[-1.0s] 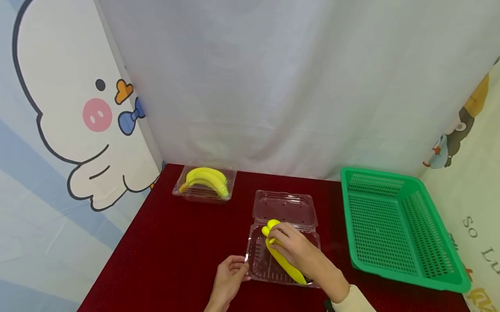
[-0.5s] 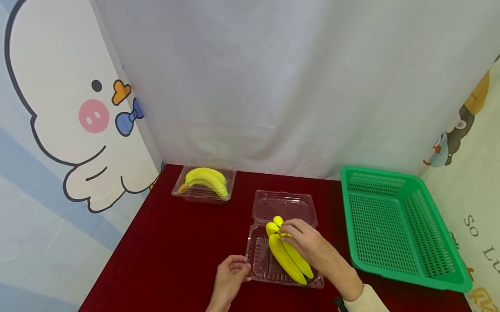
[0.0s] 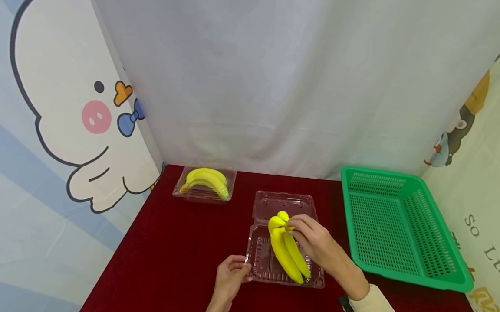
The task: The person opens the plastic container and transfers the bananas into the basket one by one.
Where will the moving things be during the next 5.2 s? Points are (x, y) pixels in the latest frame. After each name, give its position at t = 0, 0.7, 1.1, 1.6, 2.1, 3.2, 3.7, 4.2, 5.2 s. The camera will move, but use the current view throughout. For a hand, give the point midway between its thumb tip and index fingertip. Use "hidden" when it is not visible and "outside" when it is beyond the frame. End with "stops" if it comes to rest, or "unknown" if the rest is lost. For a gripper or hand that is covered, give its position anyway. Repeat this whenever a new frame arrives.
bunch of yellow bananas: (285, 244) (290, 234) (298, 224) (309, 214) (321, 206) (355, 188) (371, 188) (384, 195) (384, 211)
right hand: (283, 227) (300, 216) (316, 212) (333, 204) (349, 199) (386, 189) (402, 191) (413, 195) (407, 206)

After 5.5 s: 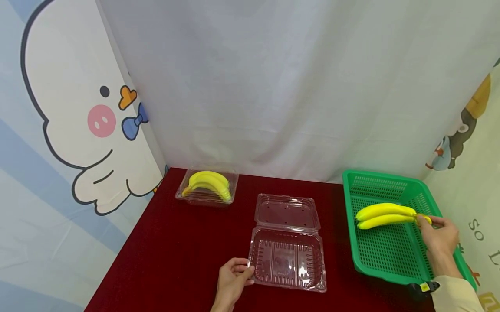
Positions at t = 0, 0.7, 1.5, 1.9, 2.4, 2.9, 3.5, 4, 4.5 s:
right hand: (408, 214) (403, 225) (398, 223) (391, 223) (382, 222) (370, 222) (356, 228) (347, 231) (345, 234)

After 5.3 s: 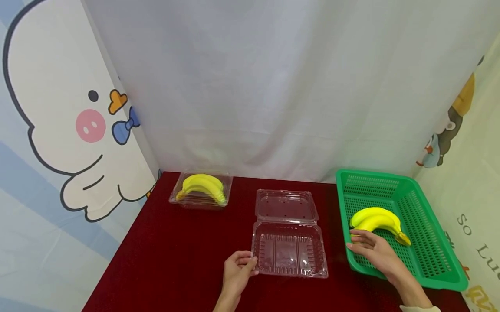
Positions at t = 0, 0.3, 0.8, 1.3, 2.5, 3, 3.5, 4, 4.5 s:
clear plastic clamshell container: (289, 233) (291, 230) (295, 224) (299, 221) (303, 217) stops
left hand: (252, 250) (254, 247) (259, 241) (264, 235) (260, 226) (248, 220) (237, 215) (226, 212) (217, 209)

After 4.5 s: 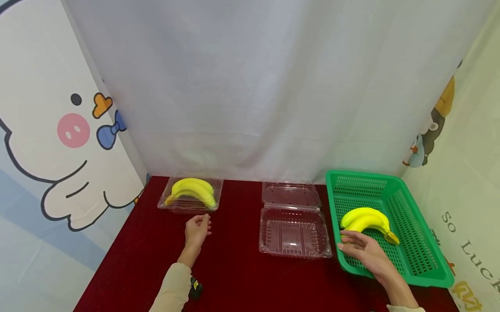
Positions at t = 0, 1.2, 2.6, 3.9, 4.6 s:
clear plastic clamshell container: (191, 194) (191, 194) (191, 196) (194, 204) (198, 213)
bunch of yellow bananas: (192, 189) (192, 189) (192, 191) (196, 200) (200, 209)
left hand: (208, 213) (192, 206) (192, 209) (196, 220) (199, 230)

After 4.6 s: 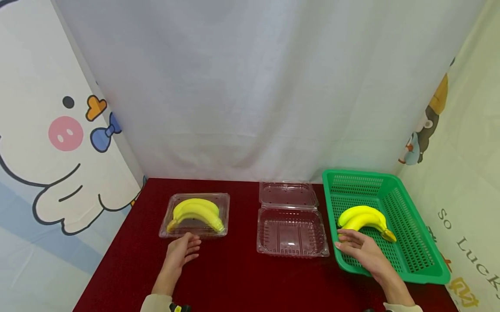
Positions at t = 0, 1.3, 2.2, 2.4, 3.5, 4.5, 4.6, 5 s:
clear plastic clamshell container: (195, 215) (202, 236) (205, 248) (206, 251) (207, 253) (210, 258) stops
bunch of yellow bananas: (197, 211) (204, 230) (207, 241) (208, 243) (209, 245) (211, 250) stops
left hand: (196, 231) (202, 254) (205, 267) (205, 270) (208, 274) unknown

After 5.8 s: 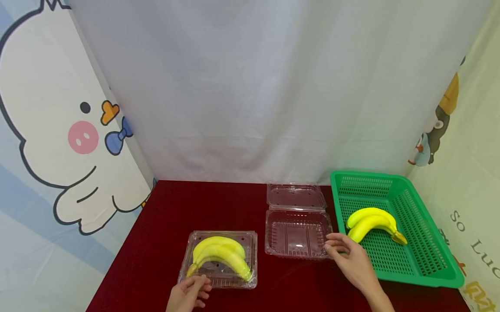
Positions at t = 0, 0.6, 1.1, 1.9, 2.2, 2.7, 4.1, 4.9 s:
left hand: (207, 270) (197, 268) (189, 268) (179, 268) (178, 270) (178, 271) stops
right hand: (317, 235) (299, 245) (288, 252) (269, 263) (263, 266) (256, 269) (250, 270) (250, 275)

